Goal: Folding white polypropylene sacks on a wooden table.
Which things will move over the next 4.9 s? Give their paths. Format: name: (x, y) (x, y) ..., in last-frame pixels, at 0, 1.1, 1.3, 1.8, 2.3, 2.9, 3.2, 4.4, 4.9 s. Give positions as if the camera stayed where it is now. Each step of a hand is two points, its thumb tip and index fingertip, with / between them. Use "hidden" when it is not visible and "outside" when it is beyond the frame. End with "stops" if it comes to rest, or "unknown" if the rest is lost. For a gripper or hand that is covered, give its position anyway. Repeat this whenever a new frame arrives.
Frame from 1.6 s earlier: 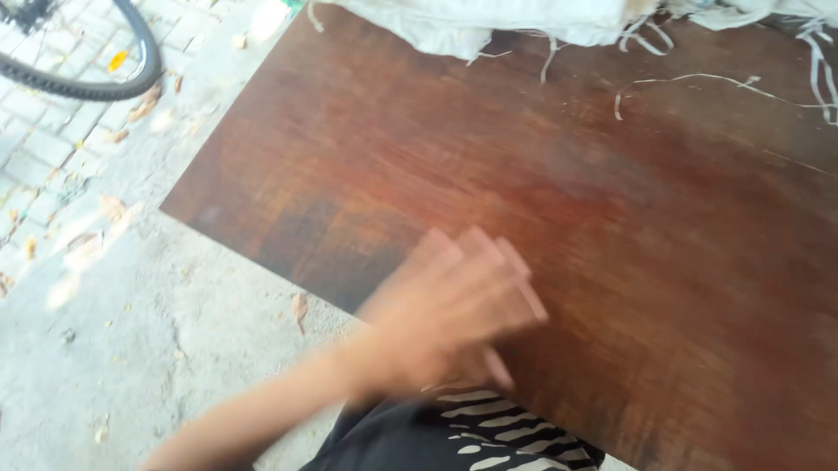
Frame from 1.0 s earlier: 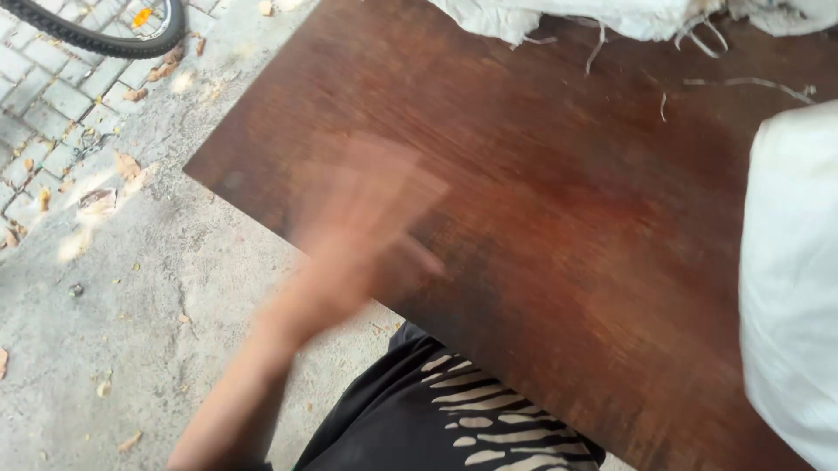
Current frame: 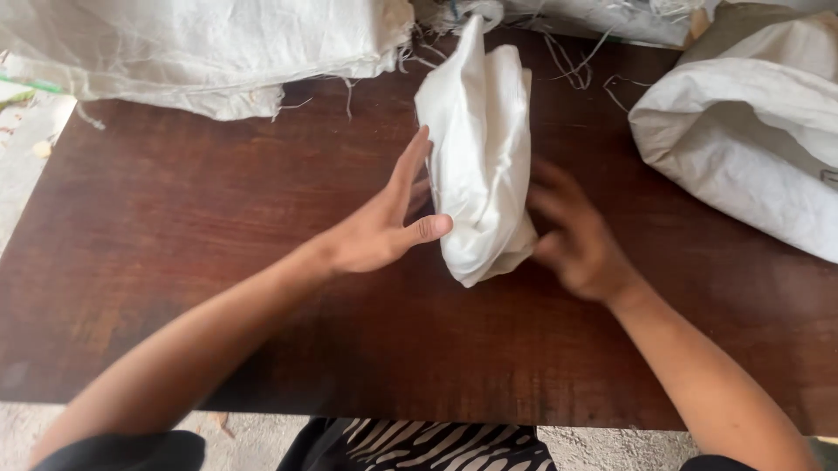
small white woven sack: (478, 164) (542, 122) (560, 129) (514, 131) (497, 153) (534, 117) (566, 84) hidden outside
left hand: (446, 225)/(424, 134) (407, 154)/(385, 143) (408, 158)/(390, 169) (405, 158)/(390, 137) (466, 271)/(488, 265) (455, 146)/(473, 134) (478, 27)/(481, 43) unknown
right hand: (538, 244)/(513, 184) (640, 161)/(672, 129) (700, 164)/(711, 125) (603, 150)/(648, 111) (495, 247)/(503, 233) (584, 192)/(654, 141) (653, 175)/(776, 110) unknown

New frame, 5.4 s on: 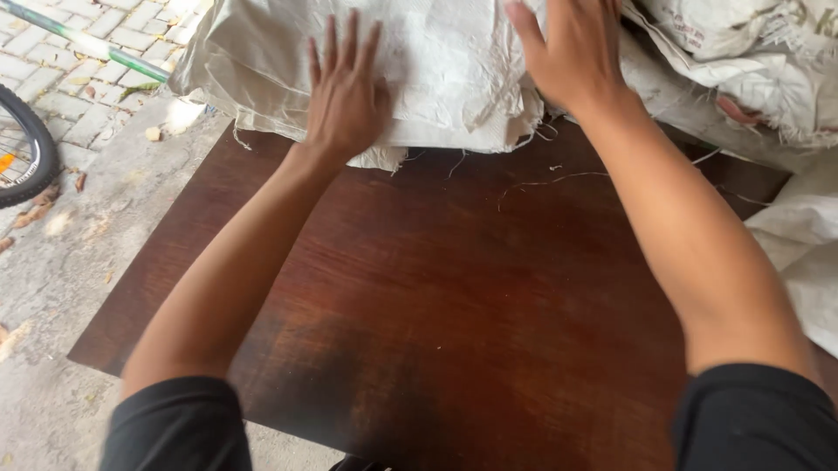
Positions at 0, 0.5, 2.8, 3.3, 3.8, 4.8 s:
small white woven sack: (386, 65) (392, 82) hidden (383, 90) (420, 95) (440, 153)
left hand: (385, 86)/(375, 24) (531, 378)/(556, 334) unknown

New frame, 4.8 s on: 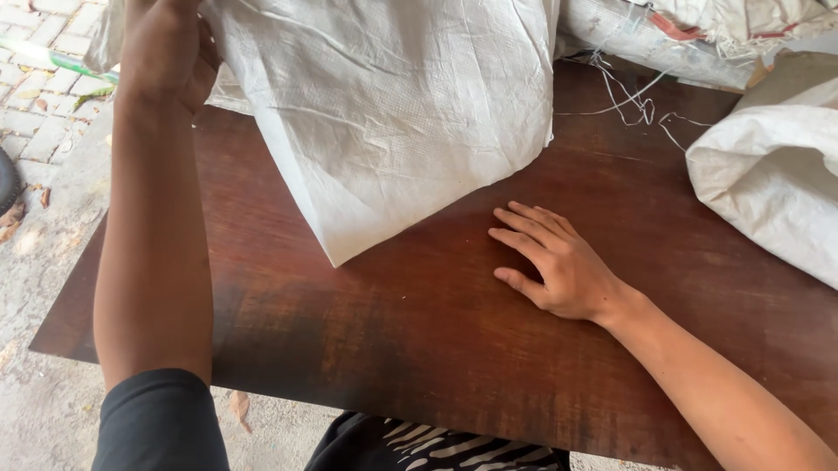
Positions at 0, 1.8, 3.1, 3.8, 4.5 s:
small white woven sack: (393, 105) (631, 243) (538, 201) (555, 211) (558, 202)
large stained open white sack: (773, 164) (773, 164) (773, 164) outside outside
left hand: outside (509, 161)/(481, 125) (403, 126)/(429, 129) (437, 165)/(445, 148) (440, 168)/(446, 149)
right hand: (498, 276)/(494, 231) (832, 334)/outside (646, 208)/(656, 197) (736, 209)/(777, 187) (714, 213)/(727, 233)

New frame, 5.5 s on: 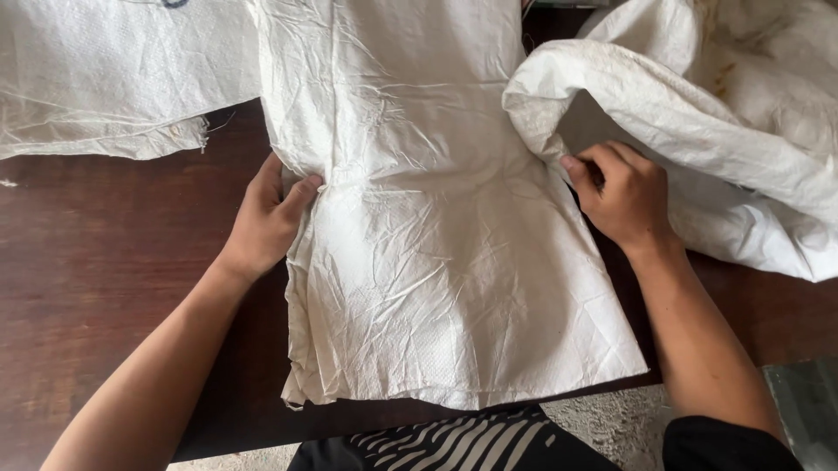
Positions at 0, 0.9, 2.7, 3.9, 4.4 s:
small white woven sack: (432, 196) (420, 195) (264, 51) stops
small white woven sack: hidden hidden hidden (727, 189) (612, 264)
large stained open white sack: (700, 131) (665, 129) (760, 158) (831, 133) outside
left hand: (316, 180)/(317, 154) (310, 182)/(299, 158) (247, 85)/(259, 32) (614, 143)/(673, 70) (620, 132)/(618, 83)
right hand: (562, 159)/(580, 164) (490, 247)/(488, 218) (720, 200)/(723, 185) (702, 237)/(696, 218) (533, 383)/(533, 367)

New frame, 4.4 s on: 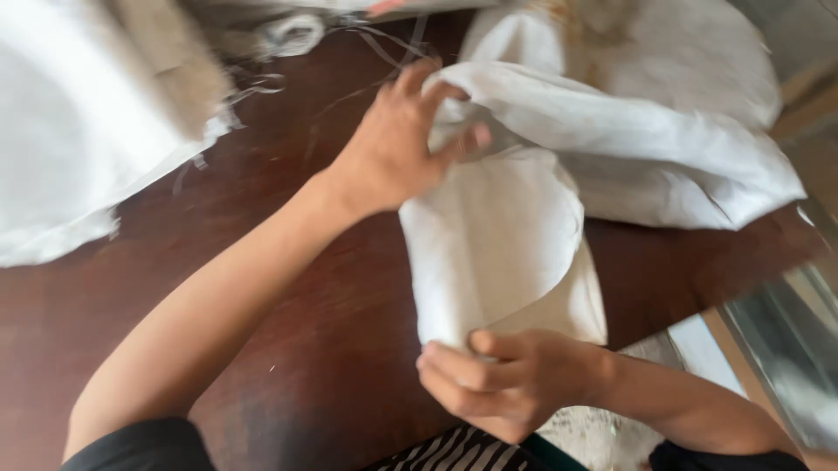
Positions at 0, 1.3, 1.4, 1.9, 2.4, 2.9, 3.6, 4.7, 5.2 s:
small white woven sack: (498, 255) (306, 284) (307, 290) (315, 312) (252, 244) (297, 237) (196, 199) outside outside
large stained open white sack: (642, 124) (471, 141) stops
left hand: (479, 130)/(468, 84) (115, 294)/(150, 237) (139, 269)/(148, 242) (187, 287)/(186, 274) (102, 247)/(148, 259) (137, 236)/(75, 215) outside outside unknown
right hand: (446, 385)/(443, 370) (393, 274)/(391, 246) (395, 268)/(395, 244) (396, 259)/(397, 244) (509, 152)/(446, 94) (419, 174)/(419, 155) (425, 6)/outside unknown

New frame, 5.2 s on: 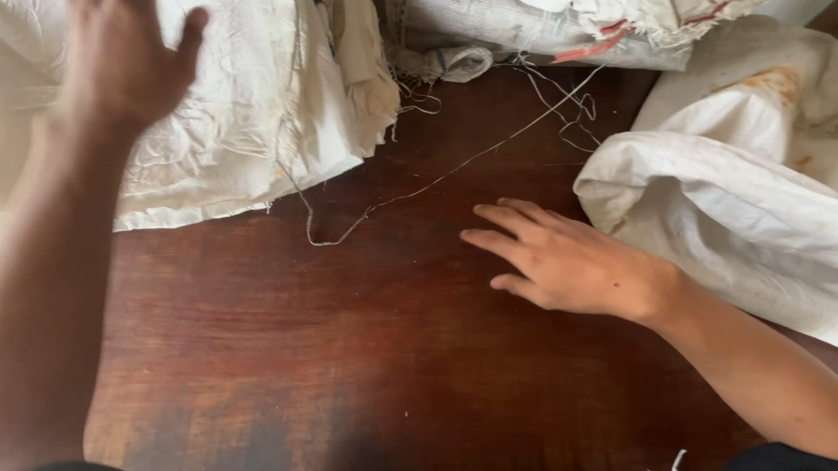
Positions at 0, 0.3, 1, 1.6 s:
small white woven sack: (191, 110) (170, 122) stops
right hand: (493, 288)/(463, 231) (477, 344)/(452, 290) (479, 334)/(467, 298) (472, 333)/(453, 297)

